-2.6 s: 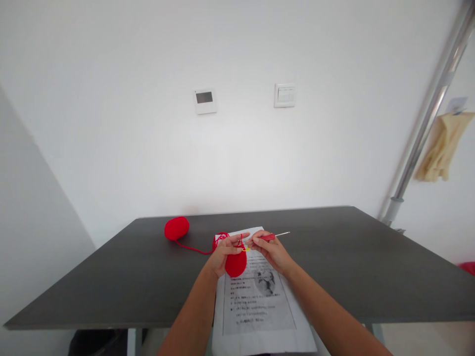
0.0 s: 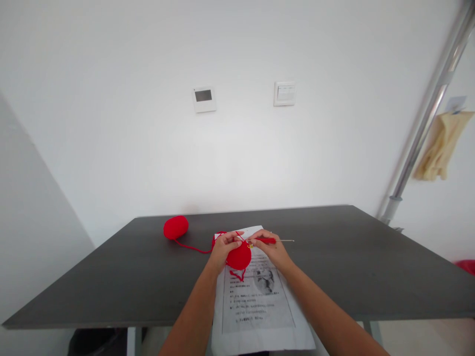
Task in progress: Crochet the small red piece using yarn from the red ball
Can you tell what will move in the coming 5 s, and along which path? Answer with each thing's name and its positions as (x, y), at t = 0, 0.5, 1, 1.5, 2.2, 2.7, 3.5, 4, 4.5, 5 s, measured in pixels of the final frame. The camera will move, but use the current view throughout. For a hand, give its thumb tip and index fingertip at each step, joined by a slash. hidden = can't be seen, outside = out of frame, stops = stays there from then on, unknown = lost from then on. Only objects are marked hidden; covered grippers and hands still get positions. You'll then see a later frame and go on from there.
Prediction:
red-handled crochet hook: (268, 240) (270, 239) (267, 243) (261, 251) (249, 259) (253, 252) stops
right hand: (252, 240)/(251, 242) (253, 240)/(255, 242) (252, 242)/(253, 245) (250, 248)/(247, 251) (242, 252)/(239, 255) (245, 247)/(243, 252) (243, 249)/(241, 254) (243, 248)/(239, 251) (244, 247)/(239, 248) (244, 248)/(237, 247)

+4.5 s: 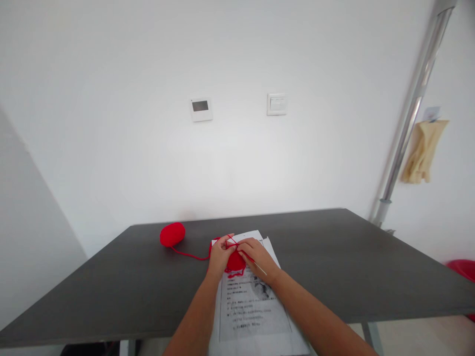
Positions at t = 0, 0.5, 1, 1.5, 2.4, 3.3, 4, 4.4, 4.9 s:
red-handled crochet hook: (251, 260) (252, 259) (252, 260) (248, 263) (259, 247) (266, 243) (268, 241) (265, 244) (260, 248)
left hand: (236, 246)/(235, 235) (237, 245)/(235, 239) (235, 246)/(236, 240) (237, 245)/(236, 237) (238, 247)/(236, 238) (240, 249)/(239, 241) stops
right hand: (241, 252)/(236, 253) (241, 253)/(234, 253) (241, 254)/(235, 254) (238, 254)/(234, 253) (246, 244)/(245, 248) (251, 244)/(251, 246) (253, 243)/(252, 246) (249, 244)/(248, 246) (247, 246)/(241, 246)

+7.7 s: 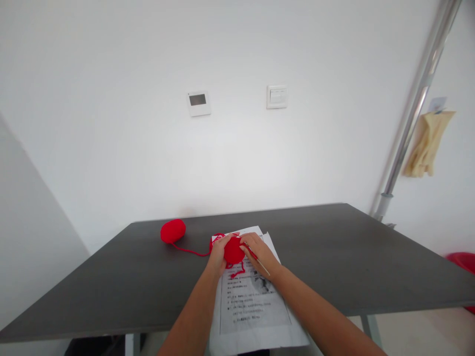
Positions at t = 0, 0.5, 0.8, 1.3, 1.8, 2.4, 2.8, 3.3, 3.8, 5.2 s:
small round red crochet piece: (234, 251) (232, 255) (235, 258) (234, 259) (231, 256) (228, 256) (227, 259) (226, 261) (226, 262) (234, 258)
red-handled crochet hook: (252, 254) (254, 257) (259, 251) (260, 251) (261, 246) (262, 242) (263, 242) (265, 240) (266, 239) (262, 243)
left hand: (233, 233)/(238, 232) (230, 235)/(235, 240) (236, 236)/(242, 239) (241, 245)/(242, 234) (238, 243)/(237, 230) (237, 244)/(237, 232) (235, 247)/(238, 238) (234, 250)/(237, 242) (235, 251)/(238, 244) (241, 246)/(241, 235)
right hand: (243, 247)/(237, 245) (240, 251)/(235, 250) (245, 247)/(241, 249) (245, 248)/(241, 248) (248, 243)/(243, 242) (247, 240)/(243, 241) (248, 241)/(244, 243) (250, 240)/(246, 244) (252, 240)/(248, 244) (247, 242)/(244, 242)

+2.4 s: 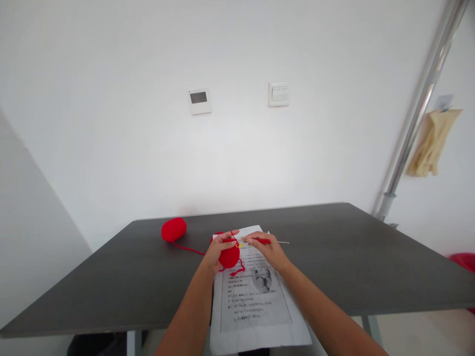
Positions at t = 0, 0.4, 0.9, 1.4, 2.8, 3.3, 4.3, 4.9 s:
left hand: (238, 242)/(238, 231) (236, 246)/(239, 237) (235, 249)/(238, 241) (235, 250)/(239, 243) (242, 245)/(242, 234) (243, 246)/(242, 233) (242, 244)/(241, 236) (243, 244)/(241, 238)

